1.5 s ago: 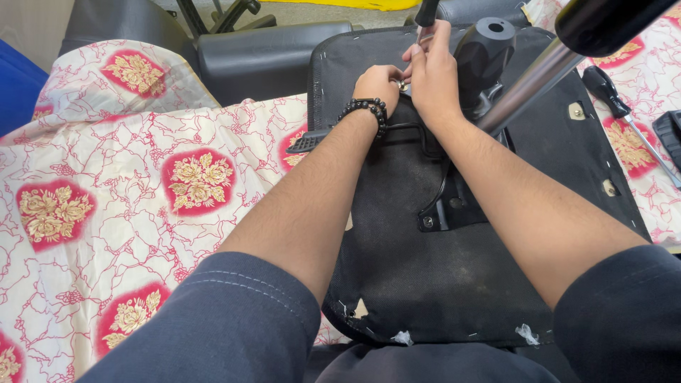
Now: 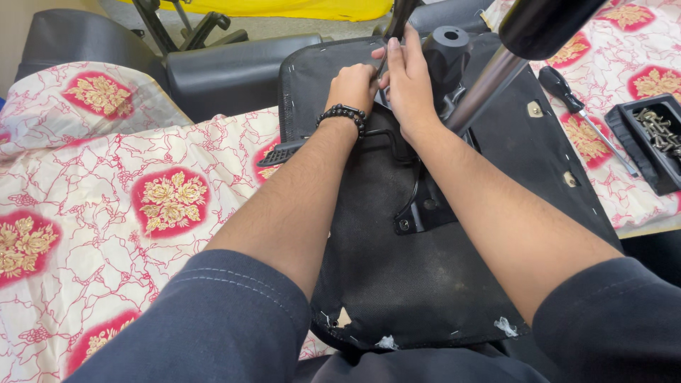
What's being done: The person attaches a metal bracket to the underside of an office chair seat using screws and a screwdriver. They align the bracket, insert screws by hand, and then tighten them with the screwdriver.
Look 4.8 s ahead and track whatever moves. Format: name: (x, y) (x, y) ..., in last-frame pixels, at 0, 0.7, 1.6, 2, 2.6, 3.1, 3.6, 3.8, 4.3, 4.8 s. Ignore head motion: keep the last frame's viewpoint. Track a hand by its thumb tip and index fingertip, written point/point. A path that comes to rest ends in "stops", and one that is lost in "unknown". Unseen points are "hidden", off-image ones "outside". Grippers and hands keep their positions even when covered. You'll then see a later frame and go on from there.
left hand: (376, 79)/(374, 80) (376, 73)/(372, 66) (378, 70)/(375, 71) (382, 68)/(379, 69) (382, 68)/(377, 69) (383, 68)/(377, 68) (380, 70)/(371, 69) (379, 72)/(375, 65) stops
right hand: (393, 48)/(392, 26) (375, 44)/(394, 33) (375, 47)/(376, 26) (377, 46)/(381, 23) (379, 44)/(390, 20) (378, 53)/(382, 36) (371, 46)/(396, 29) (373, 49)/(384, 19) (375, 47)/(386, 16) (380, 46)/(398, 29)

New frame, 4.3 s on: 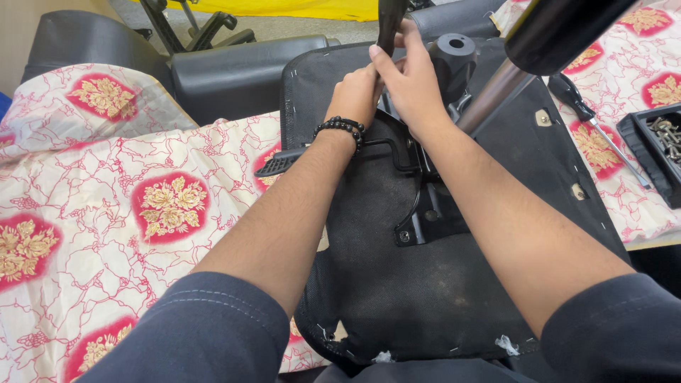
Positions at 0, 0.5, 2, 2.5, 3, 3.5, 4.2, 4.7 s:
right hand: (373, 53)/(384, 22) (379, 52)/(397, 34) (375, 51)/(382, 26) (378, 53)/(388, 24) (375, 56)/(395, 36) (376, 55)/(395, 36) (371, 64)/(392, 49) (379, 54)/(401, 44)

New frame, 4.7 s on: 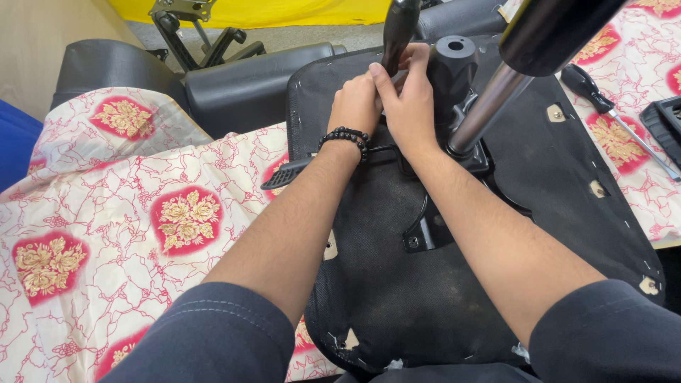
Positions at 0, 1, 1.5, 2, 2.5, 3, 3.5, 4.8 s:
small black-handled screwdriver: (390, 59) (382, 53) (382, 54) (378, 61) (382, 55) (376, 52) (379, 52) (386, 61)
right hand: (376, 64)/(398, 53) (379, 66)/(385, 41) (378, 68)/(386, 43) (368, 70)/(381, 47) (380, 65)/(388, 39) (382, 65)/(386, 38) (379, 67)/(389, 46) (374, 66)/(389, 47)

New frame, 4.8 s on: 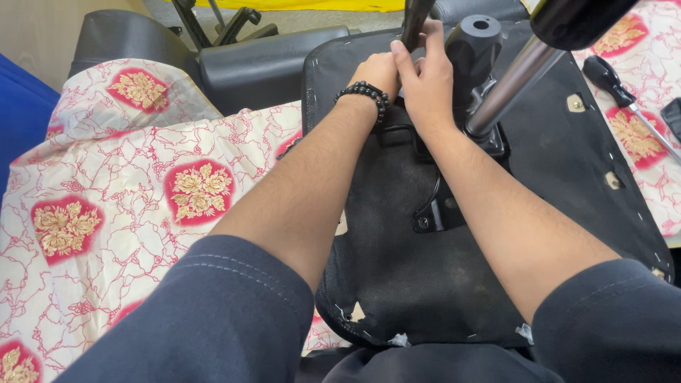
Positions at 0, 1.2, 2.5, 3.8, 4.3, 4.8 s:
small black-handled screwdriver: (410, 37) (502, 152) outside (649, 169) stops
left hand: (402, 65)/(400, 67) (439, 200)/(428, 197) (429, 204)/(421, 184) (421, 209)/(414, 190) stops
right hand: (396, 44)/(412, 26) (518, 161)/(531, 134) (628, 180)/(628, 163) unknown

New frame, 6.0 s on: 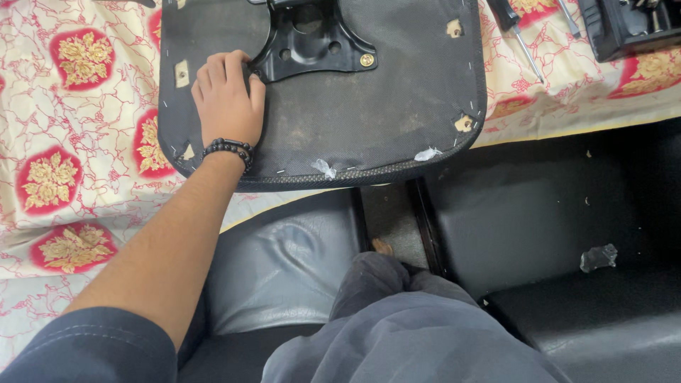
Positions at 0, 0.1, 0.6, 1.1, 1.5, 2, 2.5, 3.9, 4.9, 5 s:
metal washer: hidden hidden hidden hidden (583, 34) (589, 28) (589, 39) (320, 77) (348, 29) (340, 41)
left hand: (255, 79)/(244, 59) (254, 78)/(243, 59) (255, 83)/(245, 69) (252, 95)/(241, 80) (250, 87)/(234, 76) (252, 92)/(235, 79) (255, 90)/(238, 79) (232, 110)/(223, 100) (233, 103)/(225, 88) (228, 105)/(224, 89)
right hand: (652, 36)/(659, 23) (659, 32)/(666, 19) outside (621, 8)/(610, 1) (600, 40)/(605, 29) (593, 42)/(608, 30) (593, 45)/(607, 37) (324, 71)/(319, 73) (356, 22)/(351, 27) (348, 38)/(343, 42)

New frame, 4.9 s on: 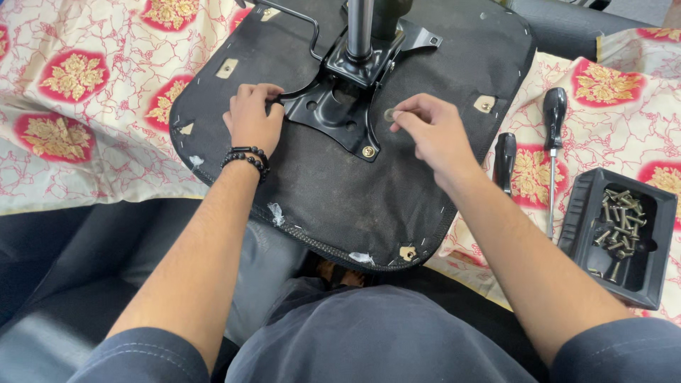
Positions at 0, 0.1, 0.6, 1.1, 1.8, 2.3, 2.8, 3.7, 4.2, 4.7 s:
metal washer: (389, 115) (378, 119) (294, 107) (288, 104) (279, 100) stops
long brass screw: hidden hidden hidden hidden (293, 94) (283, 89) (283, 86) (285, 81) (457, 127) hidden
right hand: (400, 113)/(395, 114) (386, 120)/(382, 121) (301, 106)/(299, 106) (286, 99)/(295, 94) (289, 82)/(290, 80) (287, 79)/(287, 76) (269, 94)/(273, 88) (295, 73)/(290, 77) (481, 133)/(475, 130) unknown

